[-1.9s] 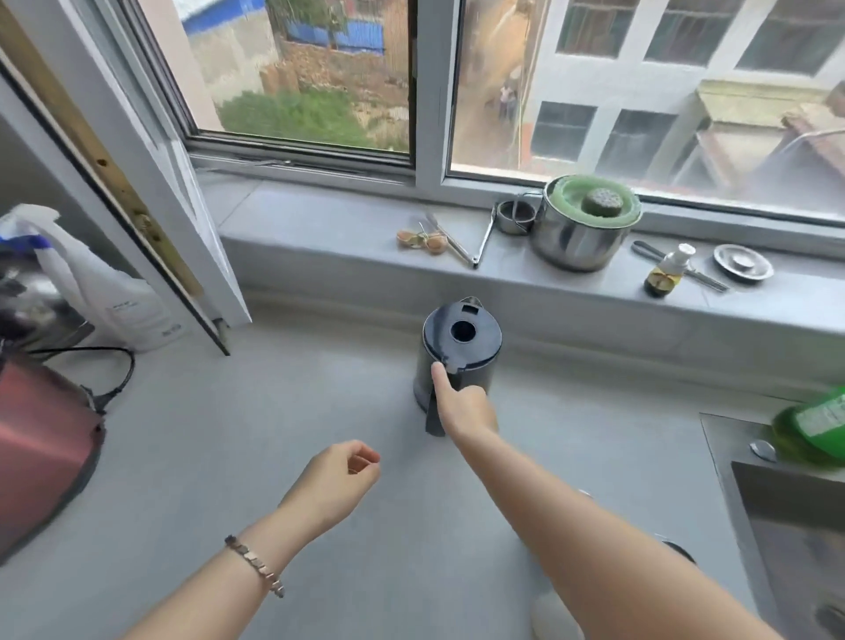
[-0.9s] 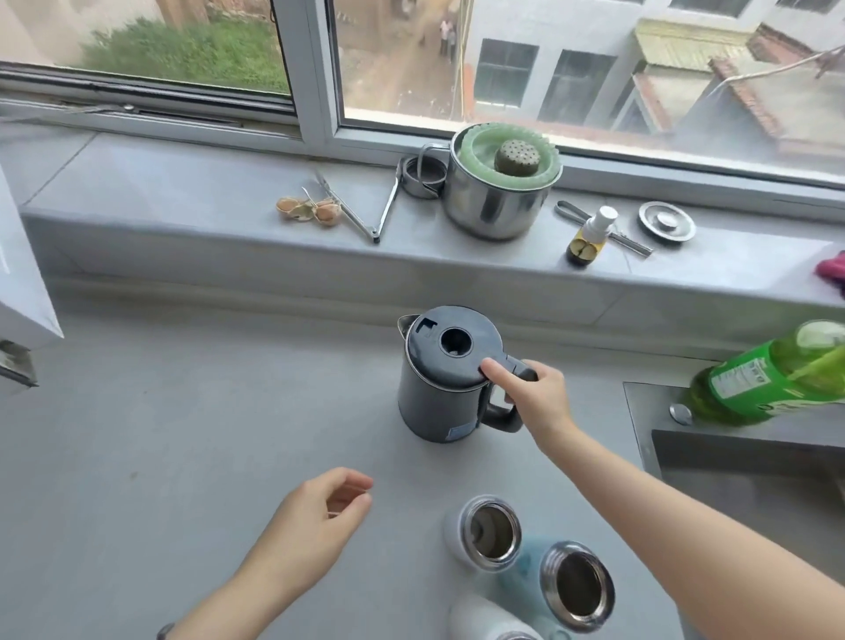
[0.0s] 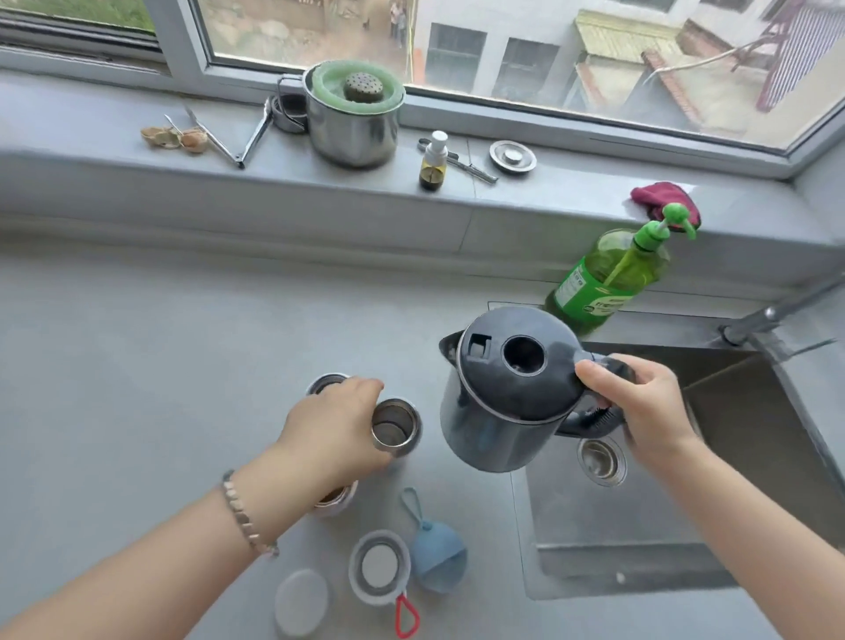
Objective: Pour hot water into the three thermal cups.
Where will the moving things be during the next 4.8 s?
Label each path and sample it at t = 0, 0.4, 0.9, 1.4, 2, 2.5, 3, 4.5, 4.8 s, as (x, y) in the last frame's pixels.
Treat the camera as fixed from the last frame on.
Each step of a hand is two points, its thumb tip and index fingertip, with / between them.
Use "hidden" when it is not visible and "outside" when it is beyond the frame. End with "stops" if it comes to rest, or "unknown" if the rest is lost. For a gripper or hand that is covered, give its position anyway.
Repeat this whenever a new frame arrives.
black electric kettle: (512, 387) (490, 430) (490, 433) (497, 433) (500, 428) (509, 431) (514, 429) (506, 428) (505, 428)
left hand: (396, 429)/(387, 371) (401, 428)/(393, 388) stops
right hand: (570, 371)/(588, 395) (529, 416)/(546, 426) (518, 419)/(539, 429) (523, 412)/(554, 426) (526, 405)/(550, 416) (518, 410)/(555, 416) (522, 404)/(561, 414) (518, 406)/(553, 409) (519, 406)/(551, 411)

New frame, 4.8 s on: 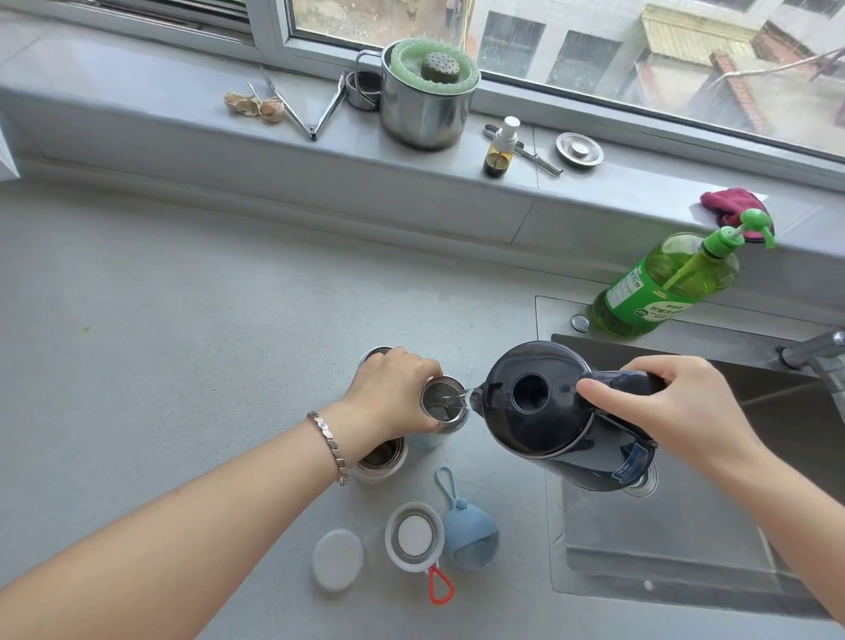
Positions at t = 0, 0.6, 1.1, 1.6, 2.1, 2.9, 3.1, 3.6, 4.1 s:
black electric kettle: (565, 416) (552, 421) (562, 414) (545, 392) (493, 373) (481, 359) (485, 360) stops
light blue thermal cup: (440, 409) (440, 410) (438, 399) (393, 304) (356, 303) stops
white thermal cup with steel rim: (376, 352) (376, 352) (376, 352) (376, 352) (376, 352) (376, 368) stops
left hand: (448, 408)/(444, 370) (445, 409)/(441, 372) (451, 405)/(445, 362) (408, 308)/(389, 271) (371, 321)/(344, 239) (387, 398)/(377, 345) stops
right hand: (587, 394)/(612, 405) (575, 399)/(610, 420) (613, 394)/(629, 419) (588, 374)/(597, 391) (523, 345)/(538, 366) (486, 327)/(527, 345) (480, 325)/(540, 340) stops

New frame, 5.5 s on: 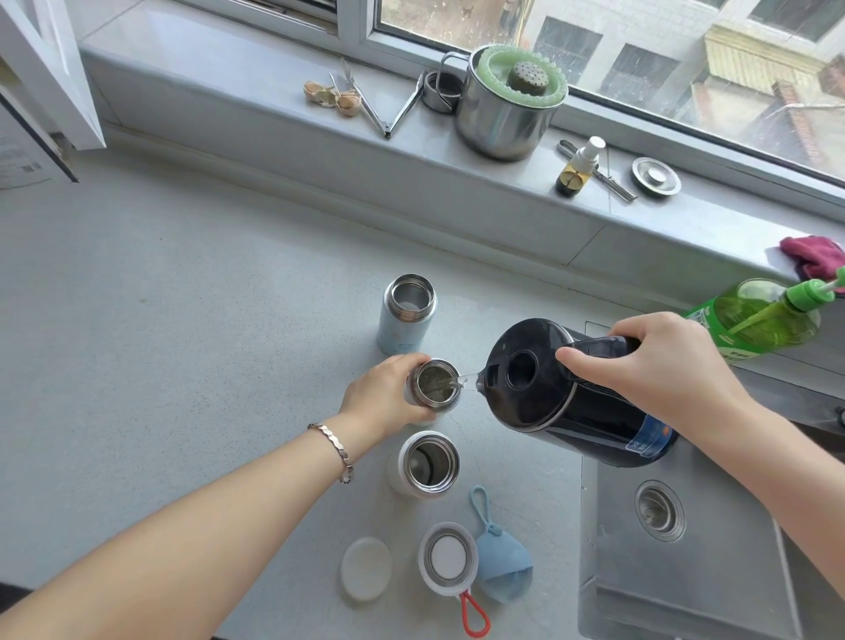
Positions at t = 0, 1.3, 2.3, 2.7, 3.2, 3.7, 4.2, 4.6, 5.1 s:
black electric kettle: (576, 395) (580, 424) (574, 454) (585, 438) (589, 449) (590, 453) (589, 446) stops
white thermal cup with steel rim: (434, 385) (464, 369) (460, 363) stops
cream white thermal cup: (425, 465) (425, 465) (430, 416) stops
left hand: (436, 410)/(430, 357) (469, 380)/(460, 325) (449, 446)/(432, 384) stops
right hand: (560, 354)/(633, 373) (633, 399)/(643, 425) (589, 396)/(699, 439) (571, 387)/(642, 413) (569, 396)/(662, 426) (562, 396)/(665, 424) (552, 392)/(637, 415) (550, 392)/(631, 408) (540, 386)/(613, 398)

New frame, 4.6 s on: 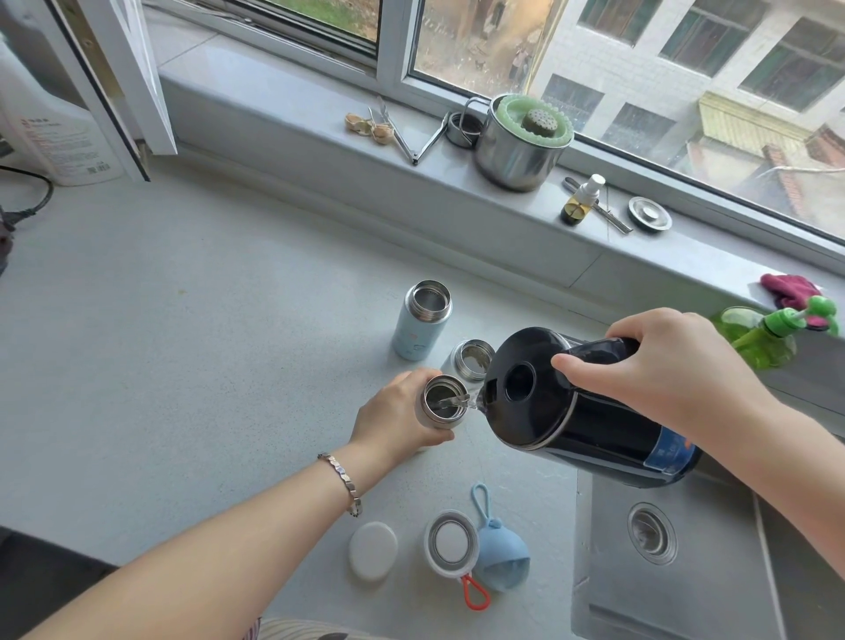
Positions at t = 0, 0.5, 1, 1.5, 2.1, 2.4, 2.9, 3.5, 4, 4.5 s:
black electric kettle: (586, 409) (584, 406) (582, 402) (581, 399) (578, 397) (578, 396) (574, 393) (574, 432) (539, 272) (421, 241)
left hand: (454, 434)/(444, 376) (456, 433)/(444, 375) (456, 432)/(443, 372) (455, 432)/(443, 373) (456, 432)/(444, 374) (455, 433)/(444, 373) (456, 432)/(444, 373) (462, 435)/(445, 375) (371, 301)/(369, 300) (344, 306)/(343, 306)
right hand: (556, 363)/(623, 381) (548, 357)/(608, 374) (538, 351)/(604, 369) (529, 348)/(584, 352) (524, 348)/(583, 345) (521, 346)/(587, 345) (524, 342)/(586, 354) (636, 392)/(636, 428) (591, 239)/(585, 287) (456, 221)/(482, 241)

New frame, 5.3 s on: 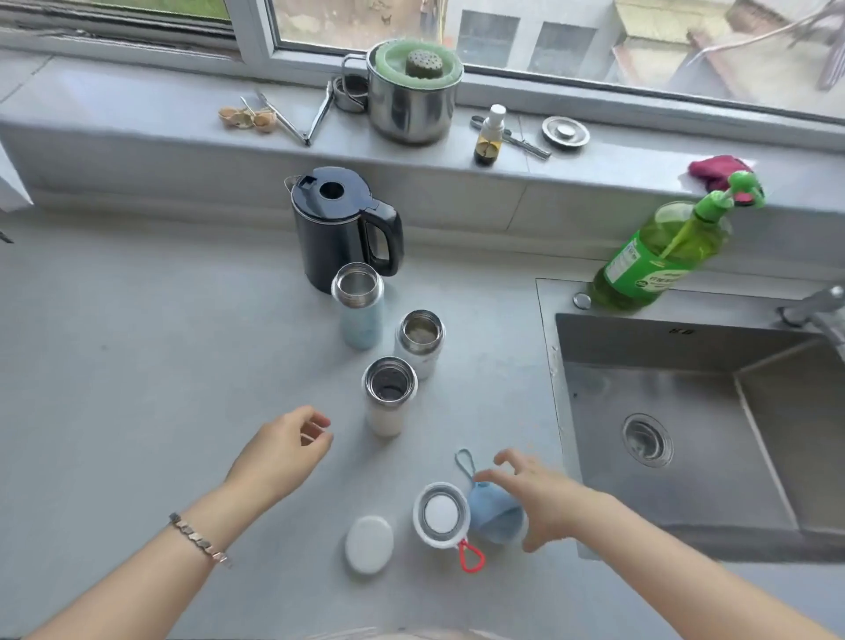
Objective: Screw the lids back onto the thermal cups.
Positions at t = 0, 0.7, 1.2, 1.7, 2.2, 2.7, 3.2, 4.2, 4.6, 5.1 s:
light blue thermal cup: (359, 305) (359, 305) (354, 307) (352, 310) (355, 305) (321, 317) (310, 344) (302, 340) (309, 380) (290, 377)
light blue lid with strap: (495, 511) (450, 255) (381, 292) (372, 297) (381, 280) (341, 270) (340, 295) (331, 286) (329, 294) (328, 293)
left hand: (329, 428)/(330, 425) (345, 350)/(314, 305) (380, 316)/(356, 277) (375, 319)/(353, 280) (378, 319)/(356, 271) (347, 336)/(312, 284) (342, 372)/(296, 320) (322, 361)/(287, 306) (319, 392)/(313, 318) (291, 383)/(299, 310)
right hand: (525, 533)/(476, 476) (429, 277)/(441, 214) (363, 295)/(346, 247) (340, 305)/(340, 248) (342, 282)/(342, 237) (245, 259)/(323, 233) (249, 283)/(281, 240) (249, 304)/(238, 226) (251, 329)/(202, 247) (235, 322)/(213, 223)

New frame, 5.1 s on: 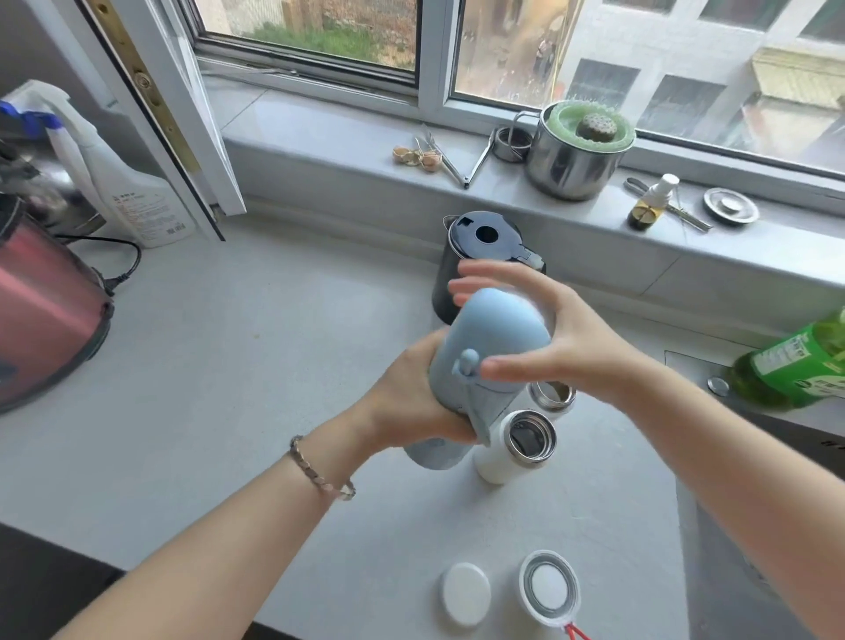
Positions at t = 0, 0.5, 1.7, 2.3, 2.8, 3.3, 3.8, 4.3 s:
light blue thermal cup: (453, 416) (453, 382) (449, 368) stops
white thermal cup with steel rim: (552, 396) (552, 396) (552, 396) (558, 395) (586, 358) (663, 330) (629, 387) (680, 465)
light blue lid with strap: (495, 340) (481, 346) (462, 342) stops
white lid with red loop: (548, 587) (548, 587) (546, 571) (619, 398) (666, 382) (718, 283) (660, 322) (698, 426)
left hand: (479, 430)/(483, 357) (496, 386)/(467, 336) (457, 462)/(455, 433) (549, 430)/(572, 364) (586, 382)/(590, 324) (693, 364)/(699, 285) (649, 405)/(672, 340) (704, 499)/(664, 357)
right hand: (473, 372)/(454, 274) (473, 345)/(497, 292) (544, 606)/(546, 534) (596, 411)/(624, 372) (647, 396)/(671, 346) (754, 290)/(748, 209) (653, 393)/(692, 257) (723, 484)/(715, 380)

